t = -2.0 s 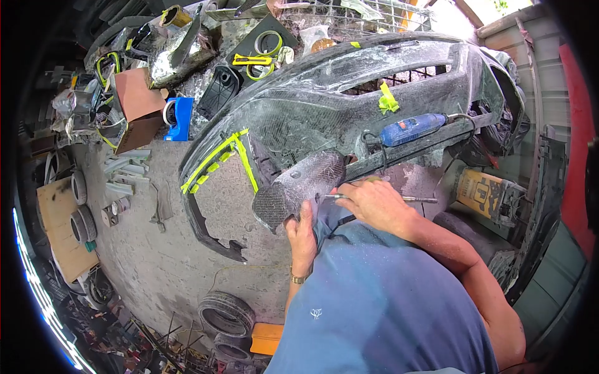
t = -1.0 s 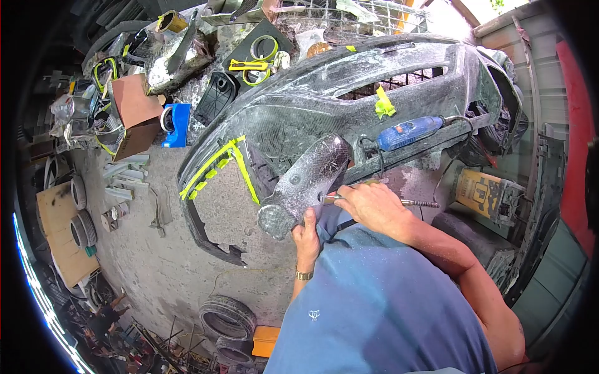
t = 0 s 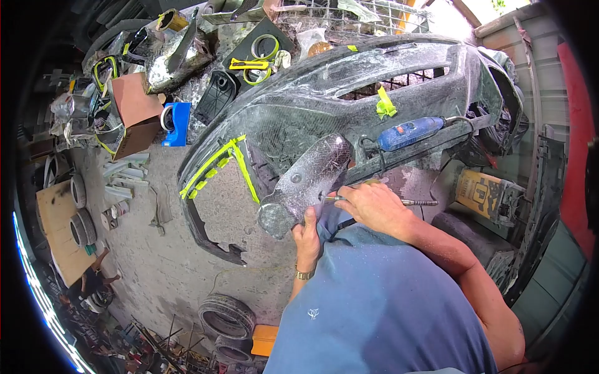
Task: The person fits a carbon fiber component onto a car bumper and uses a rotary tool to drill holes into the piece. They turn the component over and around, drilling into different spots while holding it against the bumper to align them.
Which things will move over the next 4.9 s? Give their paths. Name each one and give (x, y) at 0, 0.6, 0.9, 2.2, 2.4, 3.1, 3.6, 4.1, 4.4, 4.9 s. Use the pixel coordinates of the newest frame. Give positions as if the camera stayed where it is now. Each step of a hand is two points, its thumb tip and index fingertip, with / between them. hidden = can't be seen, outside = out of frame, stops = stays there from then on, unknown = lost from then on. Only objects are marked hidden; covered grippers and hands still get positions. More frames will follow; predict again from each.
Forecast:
left hand: (310, 208)/(312, 206) (310, 207)/(315, 208) (311, 207)/(316, 209) (311, 209)/(319, 215) (307, 207)/(316, 208) (309, 207)/(323, 225) (311, 208)/(323, 219) (309, 208)/(321, 208) (309, 208)/(320, 208) (308, 205)/(321, 219)

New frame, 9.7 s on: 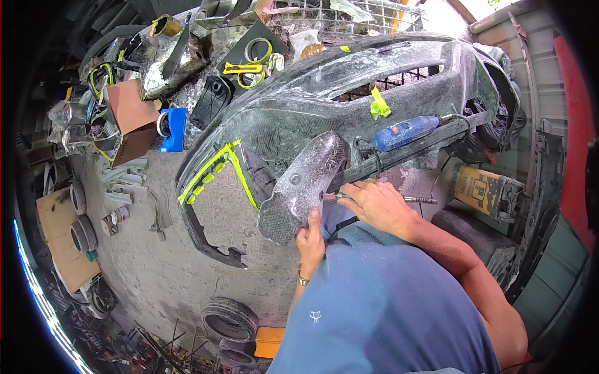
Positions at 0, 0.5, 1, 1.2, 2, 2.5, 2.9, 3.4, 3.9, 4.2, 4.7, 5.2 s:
curved carbon fiber piece: (303, 186) (303, 185) (302, 186) (303, 186) (302, 185) (301, 184) (302, 184) (301, 183) (301, 183) (301, 184) (301, 181) (327, 172)
slim rotary tool handpiece: (379, 197) (378, 197) (379, 197) (379, 198) (377, 198) (379, 193) (379, 194) (378, 194) (378, 191) (378, 191) (378, 192) (391, 153)
left hand: (309, 207)/(323, 227) (308, 208)/(323, 222) (311, 208)/(324, 223) (309, 208)/(324, 226) (307, 208)/(322, 230) (308, 207)/(322, 228) (308, 206)/(323, 227) (307, 206)/(320, 232) (308, 206)/(321, 229) (309, 204)/(321, 228) (305, 204)/(307, 205) (296, 204)/(306, 185)
right hand: (343, 203)/(351, 198) (344, 203)/(351, 197) (344, 202)/(348, 194) (343, 204)/(348, 197) (341, 204)/(345, 196) (342, 199)/(350, 194) (343, 200)/(349, 194) (344, 202)/(349, 195) (342, 198)/(349, 190) (342, 198)/(350, 191) (345, 198)/(349, 190) (359, 138)/(368, 142)

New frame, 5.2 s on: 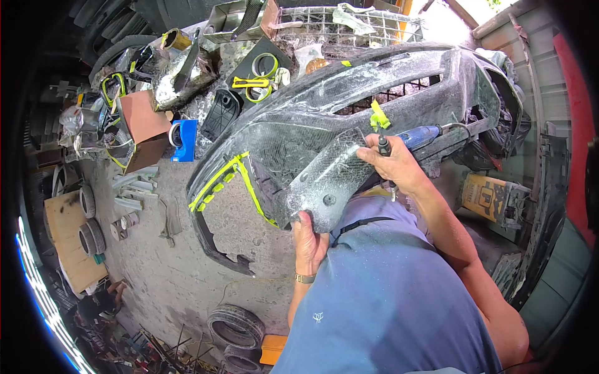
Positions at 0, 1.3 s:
curved carbon fiber piece: (328, 182) (315, 180)
slim rotary tool handpiece: (387, 164) (379, 149)
left hand: (299, 212)/(310, 194) (314, 208)/(299, 184)
right hand: (357, 150)/(366, 154) (360, 122)/(350, 117)

